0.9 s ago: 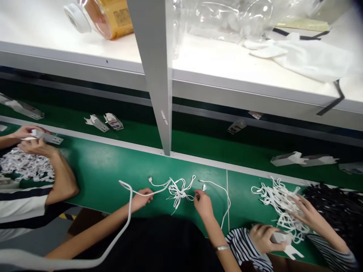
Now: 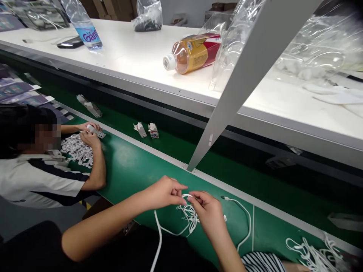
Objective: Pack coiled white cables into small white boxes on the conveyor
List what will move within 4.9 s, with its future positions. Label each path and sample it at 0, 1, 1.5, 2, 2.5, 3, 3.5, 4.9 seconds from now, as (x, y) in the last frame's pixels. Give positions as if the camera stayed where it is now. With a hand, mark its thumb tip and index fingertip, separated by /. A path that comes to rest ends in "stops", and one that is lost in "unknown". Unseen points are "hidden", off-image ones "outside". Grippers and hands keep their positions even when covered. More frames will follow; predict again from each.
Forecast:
coiled white cable: (187, 197) (191, 191) (189, 191) (186, 192) hidden hidden hidden hidden
small white box: (153, 130) (153, 130) (163, 129) (170, 170) (185, 214) (207, 223) (216, 204) (264, 150)
coiled white cable: hidden hidden hidden hidden hidden hidden (224, 208) (215, 204)
left hand: (185, 202)/(188, 191) (196, 194)/(198, 196) (171, 131)/(158, 132) (174, 179)/(174, 165) (184, 205)/(190, 196) (194, 212)/(200, 199) (211, 212)/(212, 192) (168, 220)/(162, 222)

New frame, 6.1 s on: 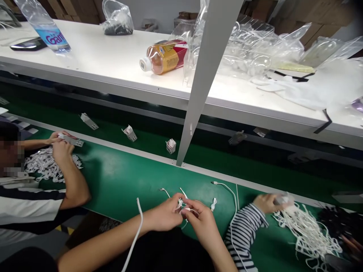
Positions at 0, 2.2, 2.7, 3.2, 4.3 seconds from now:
coiled white cable: (183, 206) (174, 182) hidden hidden hidden
small white box: (171, 146) (162, 169) (183, 199) (191, 213) (200, 219)
left hand: (181, 218)/(186, 208) (168, 180)/(161, 163) (177, 199)/(180, 186) (185, 213)/(190, 201) (193, 216)/(203, 207)
right hand: (182, 210)/(179, 200) (176, 193)/(173, 187) unknown

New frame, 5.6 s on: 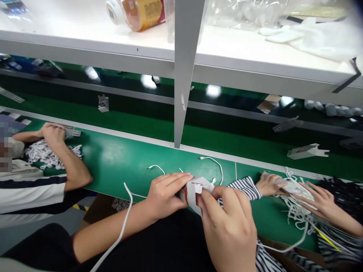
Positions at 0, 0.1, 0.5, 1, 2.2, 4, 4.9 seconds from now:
small white box: (196, 192) (197, 193) (197, 194) (188, 221) (199, 209) hidden (213, 106)
coiled white cable: hidden hidden hidden hidden hidden (197, 176) (178, 181)
left hand: (192, 195)/(193, 178) (194, 195)/(194, 178) (193, 193)/(195, 178) (196, 217)/(199, 199) (195, 208)/(198, 191) (176, 174)/(177, 167) (181, 186)/(179, 185)
right hand: (204, 195)/(202, 188) (206, 195)/(202, 186) (209, 191)/(204, 184) (204, 217)/(201, 226) (201, 205)/(195, 206) unknown

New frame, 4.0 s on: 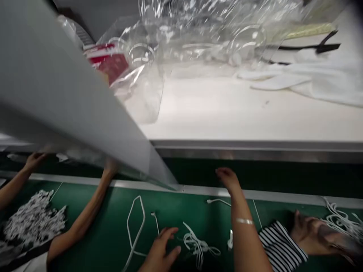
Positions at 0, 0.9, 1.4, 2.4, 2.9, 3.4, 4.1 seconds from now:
coiled white cable: (209, 249) outside outside hidden hidden outside hidden
small white box: (73, 202) (73, 202) (73, 202) (73, 202) (90, 204) hidden hidden
left hand: (178, 251)/(179, 232) outside outside (132, 174)/(121, 178) (135, 190)/(124, 181) outside outside

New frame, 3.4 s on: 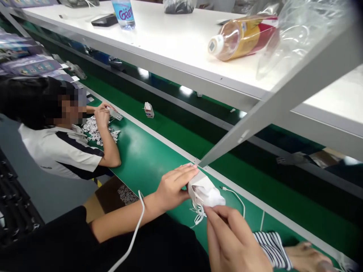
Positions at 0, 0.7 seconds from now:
small white box: (203, 187) (226, 236)
left hand: (197, 186)/(201, 171) (205, 211)/(216, 204)
right hand: (211, 224)/(199, 207) (311, 259)/(291, 249)

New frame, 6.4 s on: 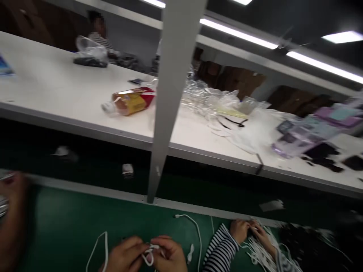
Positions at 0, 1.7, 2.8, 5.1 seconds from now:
coiled white cable: (150, 254) hidden hidden outside
small white box: hidden hidden (219, 183) (241, 189)
left hand: (143, 255)/(152, 251) (230, 201)/(232, 206) (222, 187)/(219, 181) unknown
right hand: (146, 260)/(150, 243) (264, 218)/(252, 218) (244, 221)/(241, 220) (252, 227)/(246, 225)

